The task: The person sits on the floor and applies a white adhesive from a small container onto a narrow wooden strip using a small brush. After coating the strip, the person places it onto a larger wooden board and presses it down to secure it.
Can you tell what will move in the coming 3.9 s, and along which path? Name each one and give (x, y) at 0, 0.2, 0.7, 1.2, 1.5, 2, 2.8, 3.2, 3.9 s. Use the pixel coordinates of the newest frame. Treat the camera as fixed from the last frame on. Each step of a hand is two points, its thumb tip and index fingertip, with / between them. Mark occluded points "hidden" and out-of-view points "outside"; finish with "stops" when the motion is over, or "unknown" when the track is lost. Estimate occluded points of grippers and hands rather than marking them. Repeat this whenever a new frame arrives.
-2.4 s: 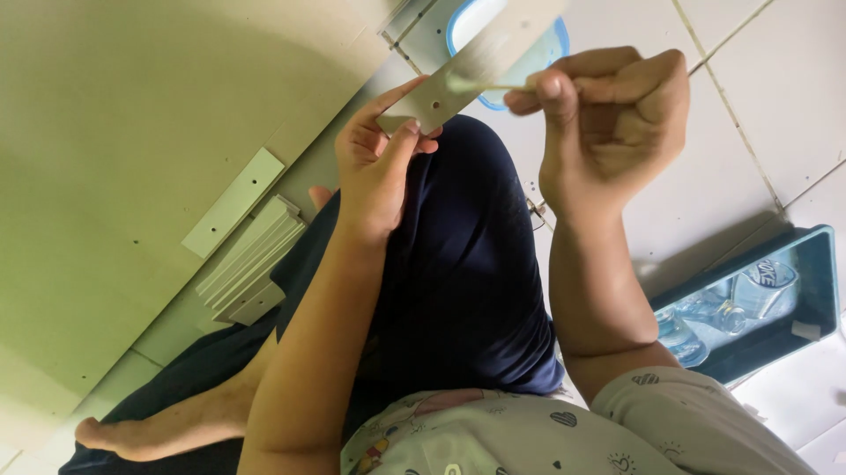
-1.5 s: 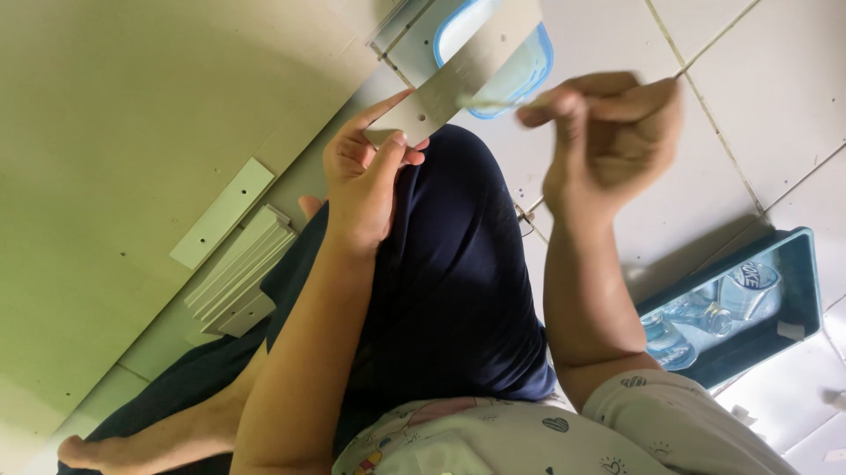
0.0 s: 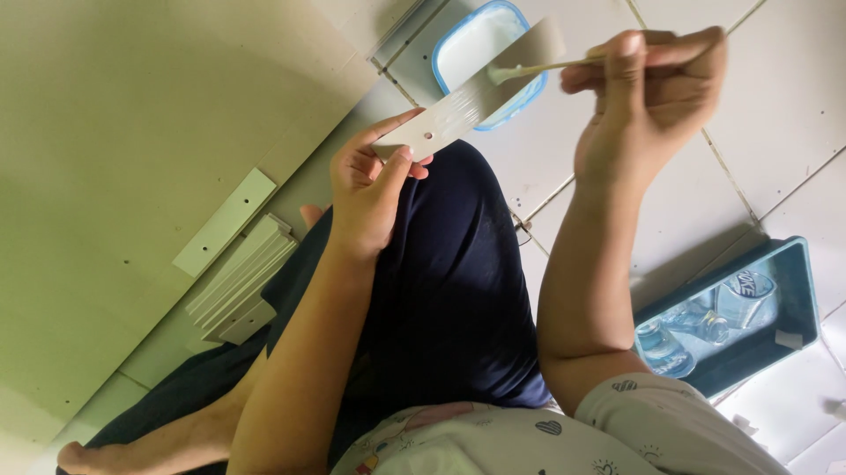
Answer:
small thin glue brush: (562, 65) (487, 104) (489, 92) (522, 83) (549, 77) (539, 101) (585, 53) (566, 62) (550, 66)
right hand: (626, 35)/(640, 63) (534, 72)/(555, 89) (539, 59)/(562, 80) (568, 45)/(588, 70) (611, 37)/(626, 65) (584, 64)/(606, 88) (660, 18)/(669, 52) (633, 22)/(650, 55) (616, 22)/(632, 53)

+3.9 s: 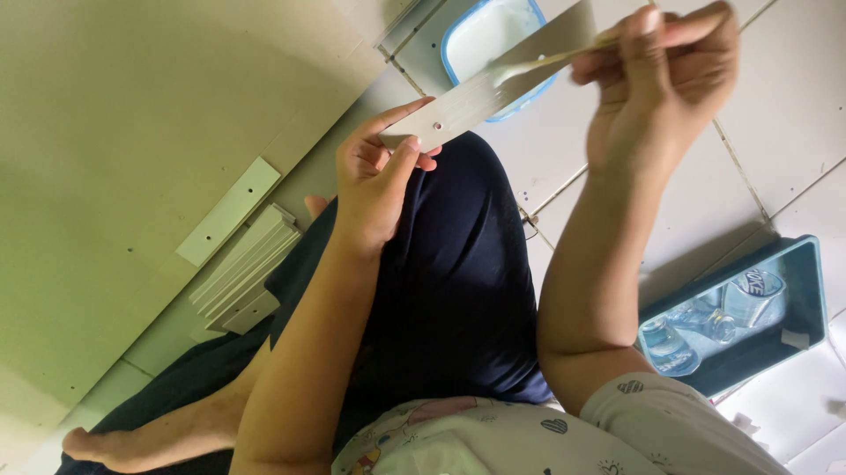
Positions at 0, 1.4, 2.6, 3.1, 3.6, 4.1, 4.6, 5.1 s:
narrow white strip with two holes: (488, 87) (486, 88) (486, 88) (470, 106) (440, 192) (440, 182) (441, 187) (443, 191)
small thin glue brush: (566, 55) (615, 44) (611, 28) (597, 72) (532, 152) (538, 142) (535, 142) (538, 154)
left hand: (418, 137)/(424, 103) (416, 138)/(423, 104) (417, 140)/(426, 105) (410, 158)/(413, 125) (389, 241)/(392, 207) stops
right hand: (636, 10)/(651, 43) outside/(701, 34) outside/(697, 25) (670, 30)/(690, 57) (581, 117)/(604, 137) (597, 104)/(618, 127) (589, 106)/(608, 122) (582, 110)/(605, 133)

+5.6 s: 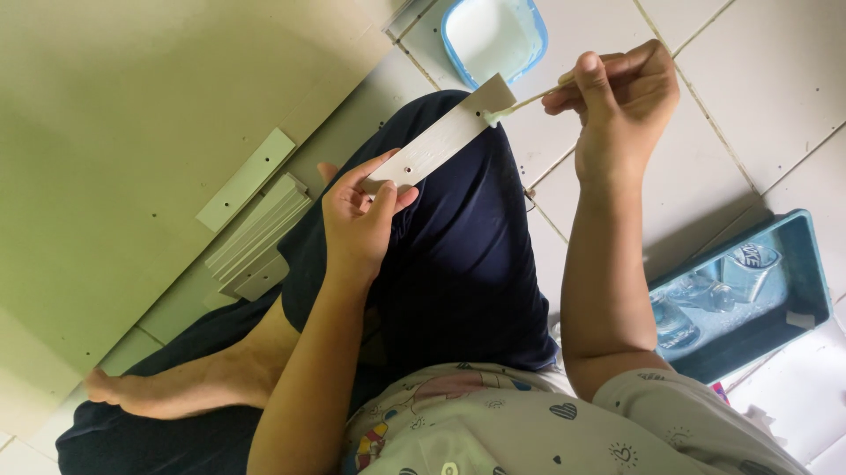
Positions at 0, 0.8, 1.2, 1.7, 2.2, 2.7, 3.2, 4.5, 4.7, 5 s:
narrow white strip with two holes: (442, 140) (441, 143) (443, 140) (443, 143) (442, 143) (442, 144) (444, 142) (444, 138) (446, 99) (469, 54)
small thin glue brush: (534, 99) (450, 118) (505, 85) (528, 89) (487, 112) (461, 148) (473, 138) (500, 84) (619, 25) (577, 38)
left hand: (393, 185)/(398, 153) (393, 186)/(396, 155) (396, 186)/(401, 155) (398, 185)/(401, 157) (398, 187)/(403, 155) (397, 187)/(403, 156) (397, 186)/(403, 155) (396, 182)/(399, 152) (394, 145)/(399, 116) (407, 88)/(421, 55)
right hand: (580, 53)/(601, 78) (479, 77)/(502, 93) (542, 39)/(563, 57) (574, 44)/(593, 66) (524, 65)/(547, 87) (496, 96)/(517, 112) (509, 99)/(531, 113) (565, 54)/(574, 76) (648, 29)/(655, 48) (544, 58)/(559, 58)

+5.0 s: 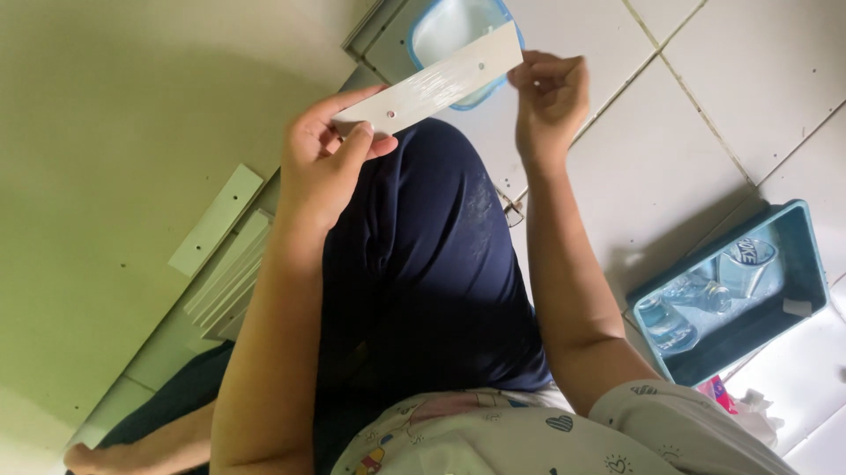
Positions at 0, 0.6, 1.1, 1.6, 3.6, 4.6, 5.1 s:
narrow white strip with two holes: (434, 87) (434, 61) (435, 66) (441, 69) outside (72, 412) (85, 401)
small thin glue brush: (551, 60) (488, 75) (482, 93) (486, 102) hidden hidden hidden
left hand: (369, 129)/(380, 91) (373, 96)/(382, 61) (375, 99)/(383, 66) (380, 98)/(388, 72) outside (34, 460)/(32, 452) (54, 437)/(49, 436)
right hand: (518, 72)/(535, 74) (493, 98)/(506, 112) (484, 125)/(498, 140) (532, 87)/(546, 70) outside (89, 368)/(91, 368) (108, 364)/(101, 361)

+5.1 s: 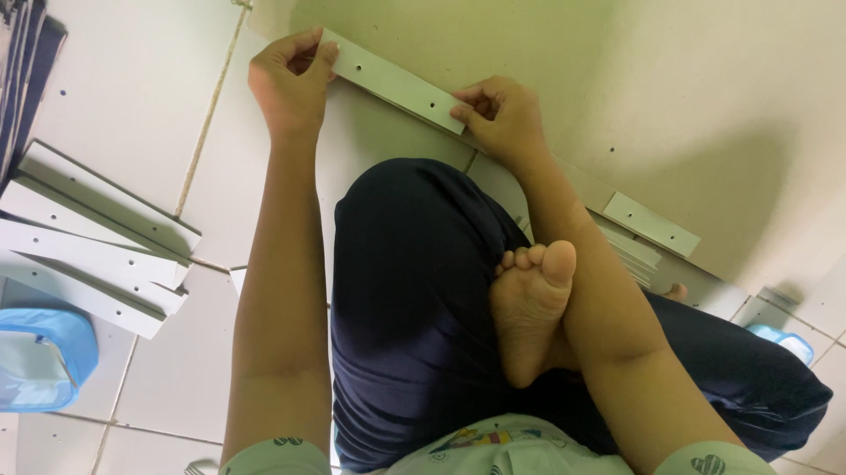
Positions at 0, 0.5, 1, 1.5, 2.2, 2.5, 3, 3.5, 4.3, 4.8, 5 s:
narrow white strip with two holes: (395, 83) (395, 85) (397, 83) (399, 83) (400, 82) (399, 81) (381, 68) (383, 69) (401, 79) stops
left hand: (333, 46)/(322, 31) (336, 48)/(322, 33) (335, 47)/(322, 30) (338, 51)/(333, 48) (337, 51)/(335, 45) (339, 49)/(328, 35) (346, 84)/(341, 35) (348, 103)/(346, 38) (346, 98)/(360, 38) (347, 105)/(340, 33) (356, 80)/(350, 76)
right hand: (454, 110)/(456, 100) (452, 112)/(454, 100) (450, 113)/(459, 105) (450, 113)/(460, 105) (451, 111)/(468, 105) (452, 113)/(475, 110) (393, 111)/(374, 61) (392, 117)/(373, 64) (445, 132)/(442, 81) (457, 139)/(446, 102) (448, 138)/(459, 88)

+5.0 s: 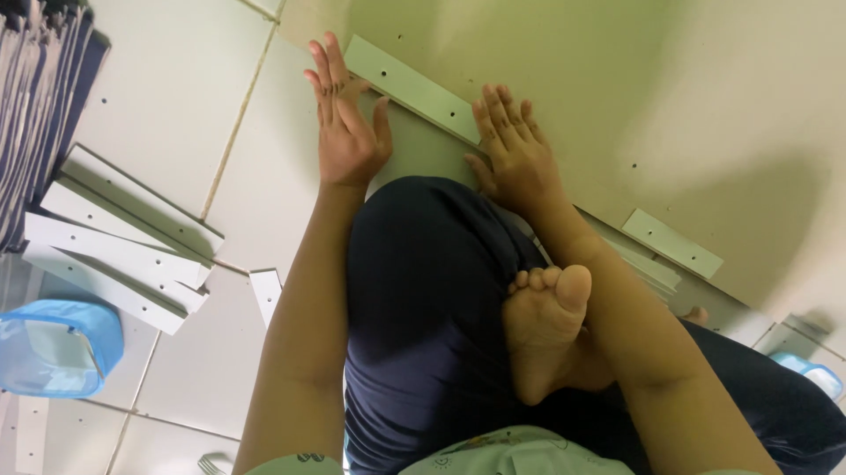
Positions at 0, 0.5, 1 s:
left hand: (377, 92)/(372, 89) (387, 98)/(383, 108) (336, 102)/(359, 70)
right hand: (465, 151)/(478, 103) (424, 120)/(433, 69) (419, 87)/(395, 61)

